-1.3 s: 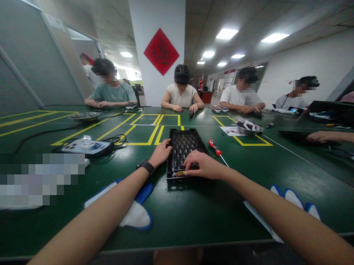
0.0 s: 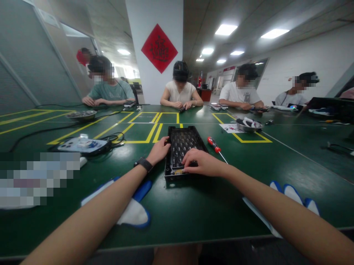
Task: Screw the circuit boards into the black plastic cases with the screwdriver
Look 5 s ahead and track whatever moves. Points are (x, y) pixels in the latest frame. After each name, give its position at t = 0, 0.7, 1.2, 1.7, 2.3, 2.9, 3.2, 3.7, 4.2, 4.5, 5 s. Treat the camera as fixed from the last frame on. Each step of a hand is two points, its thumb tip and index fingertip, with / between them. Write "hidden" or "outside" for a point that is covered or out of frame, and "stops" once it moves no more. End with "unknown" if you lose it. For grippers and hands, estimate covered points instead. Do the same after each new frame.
left hand: (169, 144)/(170, 137) (170, 144)/(170, 137) (170, 143)/(170, 137) (170, 144)/(170, 137) (170, 144)/(170, 137) (169, 144)/(170, 137) (171, 143)/(172, 135) (179, 166)/(175, 165) (176, 166)/(174, 166) (175, 165)/(175, 166) (181, 155)/(178, 156)
right hand: (186, 172)/(186, 171) (186, 172)/(186, 171) (186, 172)/(187, 171) (186, 173)/(186, 172) (186, 172)/(187, 171) (185, 172)/(185, 172) (185, 167)/(185, 169) (193, 145)/(192, 149) stops

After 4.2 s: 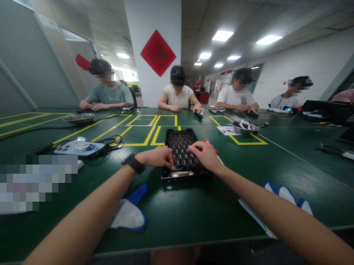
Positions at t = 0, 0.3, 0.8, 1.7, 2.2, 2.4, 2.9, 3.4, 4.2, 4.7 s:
red and black screwdriver: (212, 148) (212, 148) (212, 148) (212, 148) (207, 141) (197, 142) (194, 141) stops
left hand: (173, 169)/(172, 169) (172, 167)/(173, 169) (178, 157)/(175, 158) (173, 168)/(173, 169) (172, 167)/(174, 169) (172, 168)/(174, 169) (171, 167)/(173, 168) (175, 163)/(175, 163) (177, 149)/(176, 159) (178, 152)/(176, 157)
right hand: (191, 147)/(188, 152) (190, 147)/(188, 152) (190, 148)/(188, 153) (210, 151)/(215, 149) (204, 138)/(206, 145) (198, 134)/(195, 138) (194, 138)/(196, 139) (196, 137)/(197, 137) (190, 145)/(191, 140) (193, 141)/(193, 138)

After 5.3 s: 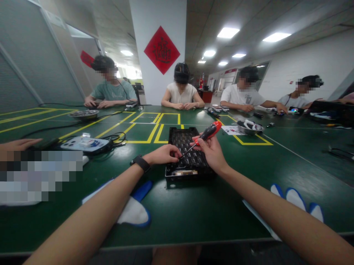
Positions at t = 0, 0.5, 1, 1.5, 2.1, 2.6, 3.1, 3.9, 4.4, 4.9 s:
left hand: (178, 161)/(181, 158) (180, 157)/(182, 156) (180, 157)/(182, 157) (180, 157)/(182, 157) (181, 154)/(181, 159) (180, 156)/(179, 161) (181, 152)/(179, 159) (180, 142)/(180, 157) (180, 144)/(178, 167) (181, 145)/(178, 169)
right hand: (200, 139)/(201, 135) (201, 138)/(202, 135) (198, 142)/(198, 137) (205, 136)/(205, 133) (207, 137)/(208, 132) (195, 145)/(194, 138) (199, 142)/(196, 138) (202, 139)/(198, 142) stops

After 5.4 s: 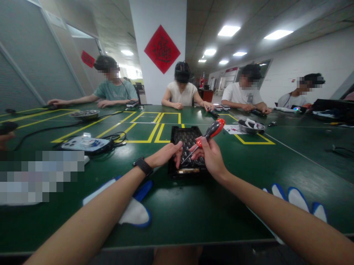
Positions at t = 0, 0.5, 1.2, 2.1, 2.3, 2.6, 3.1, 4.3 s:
red and black screwdriver: (205, 138) (205, 138) (203, 136) (200, 135) (200, 136) (202, 134) stops
left hand: (182, 143)/(180, 168) (183, 146)/(180, 167) (186, 158)/(186, 162) (185, 163)/(185, 162) (185, 160)/(187, 162) (186, 163)/(185, 161) (186, 161)/(187, 158) (187, 164)/(187, 161)
right hand: (204, 138)/(199, 141) (204, 138)/(199, 141) (201, 140)/(196, 138) (199, 142)/(193, 138) (200, 141)/(194, 137) (199, 141)/(195, 136) (198, 142)/(193, 135) (199, 140)/(194, 133)

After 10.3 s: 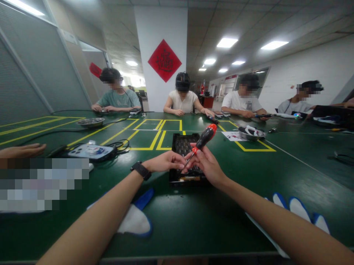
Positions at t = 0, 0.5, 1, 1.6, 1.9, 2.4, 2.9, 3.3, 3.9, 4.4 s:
left hand: (186, 169)/(187, 171) (186, 171)/(189, 170) (186, 173)/(187, 169) (185, 171)/(185, 171) (186, 173)/(187, 169) (186, 173)/(187, 170) (186, 173)/(186, 170) (186, 173)/(187, 169) (180, 149)/(180, 152) (179, 155)/(180, 154)

